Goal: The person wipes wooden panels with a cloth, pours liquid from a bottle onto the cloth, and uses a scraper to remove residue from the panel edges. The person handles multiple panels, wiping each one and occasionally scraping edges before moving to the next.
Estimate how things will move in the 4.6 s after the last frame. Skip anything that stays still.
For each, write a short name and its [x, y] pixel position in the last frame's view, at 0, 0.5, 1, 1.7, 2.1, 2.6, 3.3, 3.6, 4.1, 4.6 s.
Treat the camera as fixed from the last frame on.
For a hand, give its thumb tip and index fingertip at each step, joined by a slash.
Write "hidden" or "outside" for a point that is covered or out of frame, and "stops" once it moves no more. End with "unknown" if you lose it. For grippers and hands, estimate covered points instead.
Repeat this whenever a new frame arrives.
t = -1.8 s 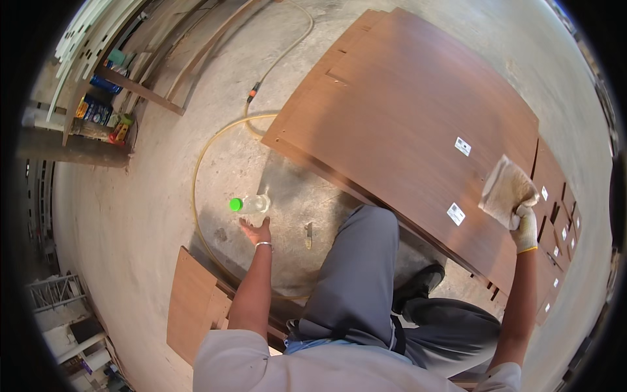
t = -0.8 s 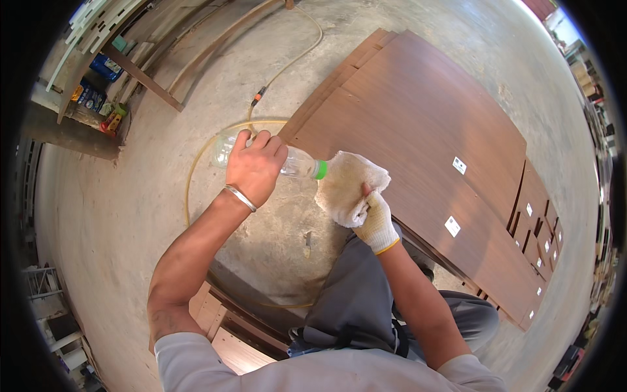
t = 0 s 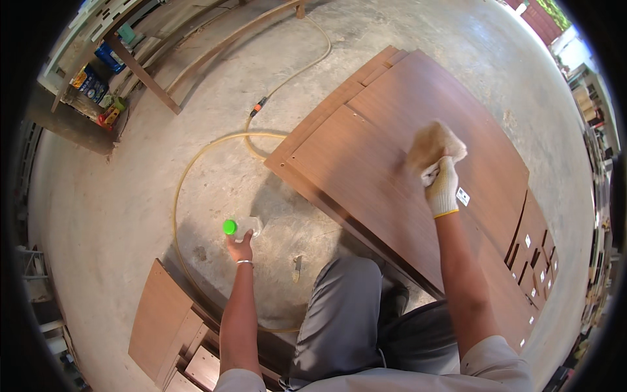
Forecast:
stained white cloth: [434, 149] [344, 108] [323, 115] [342, 113] [290, 154] [333, 188] [465, 312] [476, 314] [499, 337] [522, 332]
left hand: [251, 231]/[235, 226] [393, 253]/[401, 224] [393, 261]/[405, 226] [397, 259]/[410, 224] [395, 255]/[400, 225] [400, 251]/[409, 207] [397, 201]/[400, 180] [398, 206]/[410, 183] [397, 198]/[403, 177] [405, 206]/[407, 175]
right hand: [437, 153]/[428, 148] [328, 124]/[326, 108] [322, 127]/[312, 119] [339, 134]/[336, 117] [293, 176]/[281, 173] [346, 213]/[332, 208] [459, 331]/[458, 325] [456, 318]/[462, 313] [486, 335]/[493, 331] [523, 325]/[526, 323]

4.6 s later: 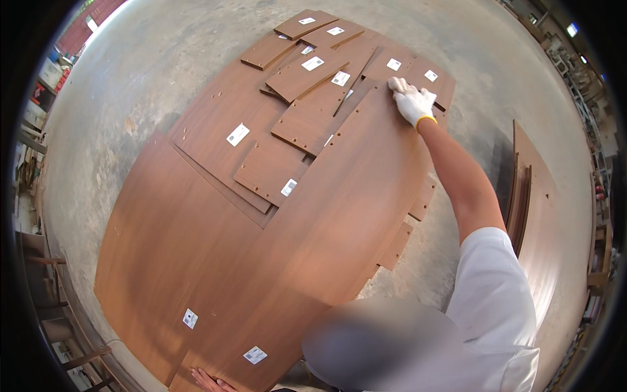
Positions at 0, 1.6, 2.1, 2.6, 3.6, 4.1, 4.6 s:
stained white cloth: [409, 93] [400, 130] [440, 122] [408, 99] [256, 238] [172, 364] [379, 139]
left hand: [221, 377]/[196, 369] [216, 381]/[196, 371] [205, 383]/[195, 374] [222, 384]/[201, 374] [229, 376]/[207, 367] [233, 371]/[218, 364] [227, 372]/[209, 367]
right hand: [397, 93]/[393, 84] [392, 151]/[392, 131] [433, 131]/[435, 126] [388, 96]/[385, 83] [279, 264]/[253, 256] [190, 379]/[183, 376] [380, 162]/[368, 143]

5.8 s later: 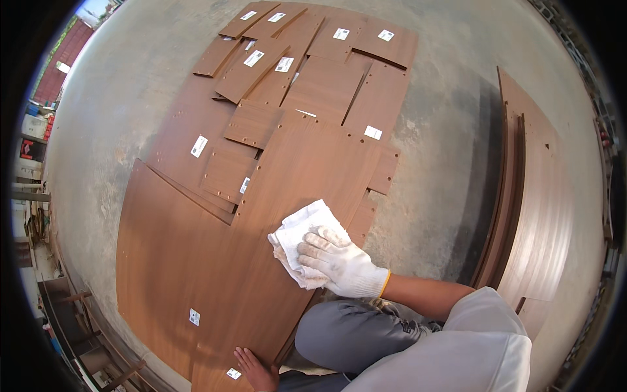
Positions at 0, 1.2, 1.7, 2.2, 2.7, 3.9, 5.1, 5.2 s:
stained white cloth: [308, 243] [343, 136] [319, 123] [318, 117] [342, 116] [341, 118] [360, 181] [349, 195]
long brown wooden panel: [272, 274] [276, 254] [276, 254] [276, 254] [276, 254] [276, 254] [226, 269] [195, 259]
left hand: [274, 366]/[244, 348] [268, 361]/[246, 351] [269, 357]/[246, 347] [268, 357]/[245, 346] [269, 354]/[248, 345] [263, 355]/[244, 342] [210, 361]/[198, 350] [165, 331]/[160, 332]
right hand: [321, 276]/[308, 260] [335, 157]/[332, 133] [314, 140]/[314, 119] [304, 147]/[303, 125] [345, 149]/[346, 129] [322, 138]/[329, 116] [396, 203]/[379, 171] [375, 206]/[364, 190]

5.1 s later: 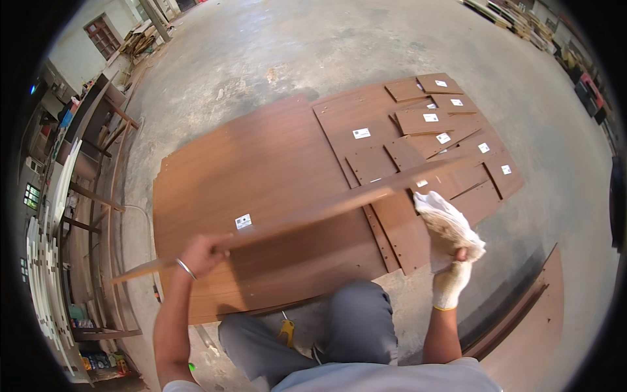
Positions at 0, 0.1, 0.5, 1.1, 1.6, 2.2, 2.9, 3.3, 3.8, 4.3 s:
stained white cloth: [449, 228] [434, 233] [437, 268] [405, 265] [364, 240] [349, 228] [372, 228] [376, 219] [380, 216] [338, 214]
long brown wooden panel: [318, 213] [301, 187] [322, 201] [338, 228] [311, 241] [318, 255] [299, 281] [317, 277] [323, 267] [301, 256]
small metal scraper blade: hidden hidden hidden hidden hidden hidden [240, 347] [240, 347] [250, 356] [222, 343]
left hand: [226, 257]/[224, 241] [219, 204]/[211, 200] [246, 179]/[233, 189] [235, 204]/[231, 206] [224, 231]/[219, 217] [291, 315]/[273, 291] [297, 325]/[284, 303] [217, 341]/[219, 342] [253, 360]/[251, 365] [226, 346]/[227, 348]
right hand: [460, 250]/[458, 232] [443, 248]/[440, 238] [445, 275]/[436, 271] [424, 274]/[415, 265] [388, 241]/[371, 234] [374, 224]/[357, 220] [395, 224]/[388, 220] [397, 216]/[391, 211] [399, 214]/[391, 208] [354, 200]/[346, 199]

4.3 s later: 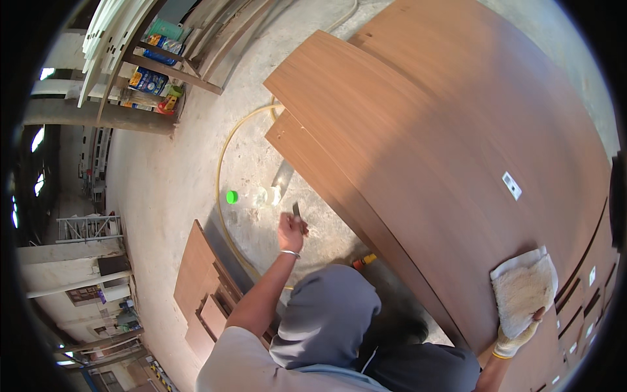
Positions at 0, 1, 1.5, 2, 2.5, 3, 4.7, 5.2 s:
stained white cloth: [524, 289] hidden hidden hidden hidden [525, 286] [514, 280] [515, 279]
small metal scraper blade: [297, 213] [263, 83] [263, 83] [269, 92] [304, 118] [326, 144] [354, 181] [352, 182]
left hand: [295, 214]/[293, 216] [263, 85]/[262, 94] [262, 85]/[262, 90] [270, 95]/[271, 100] [295, 117]/[293, 124] [318, 146]/[315, 151] [340, 181]/[336, 190] [340, 182]/[335, 191]

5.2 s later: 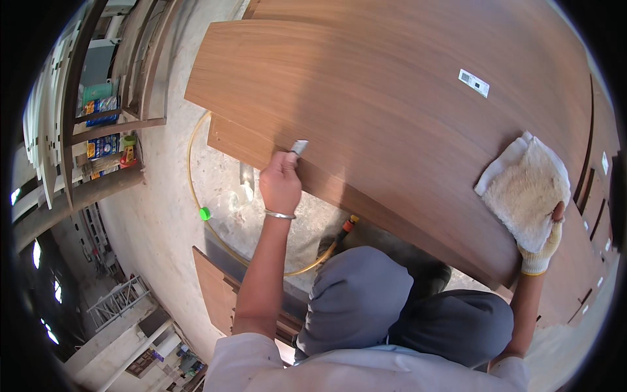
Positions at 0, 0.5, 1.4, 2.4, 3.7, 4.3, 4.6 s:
long brown wooden panel: [416, 157] [420, 156] [416, 155] [417, 155] [517, 206] stops
small metal scraper blade: [298, 148] [323, 161] [385, 201] [386, 195] [406, 262] hidden hidden
left hand: [291, 152]/[291, 162] [317, 167]/[319, 176] [378, 207]/[371, 210] [381, 205]/[374, 209] [394, 260]/[393, 254] [358, 249]/[362, 245] [362, 204]/[364, 201]
right hand: [559, 206]/[545, 176] [563, 207]/[548, 178] [561, 205]/[544, 178] [561, 208]/[546, 179] [561, 199]/[537, 168] [547, 186]/[526, 160] [539, 192]/[522, 170]

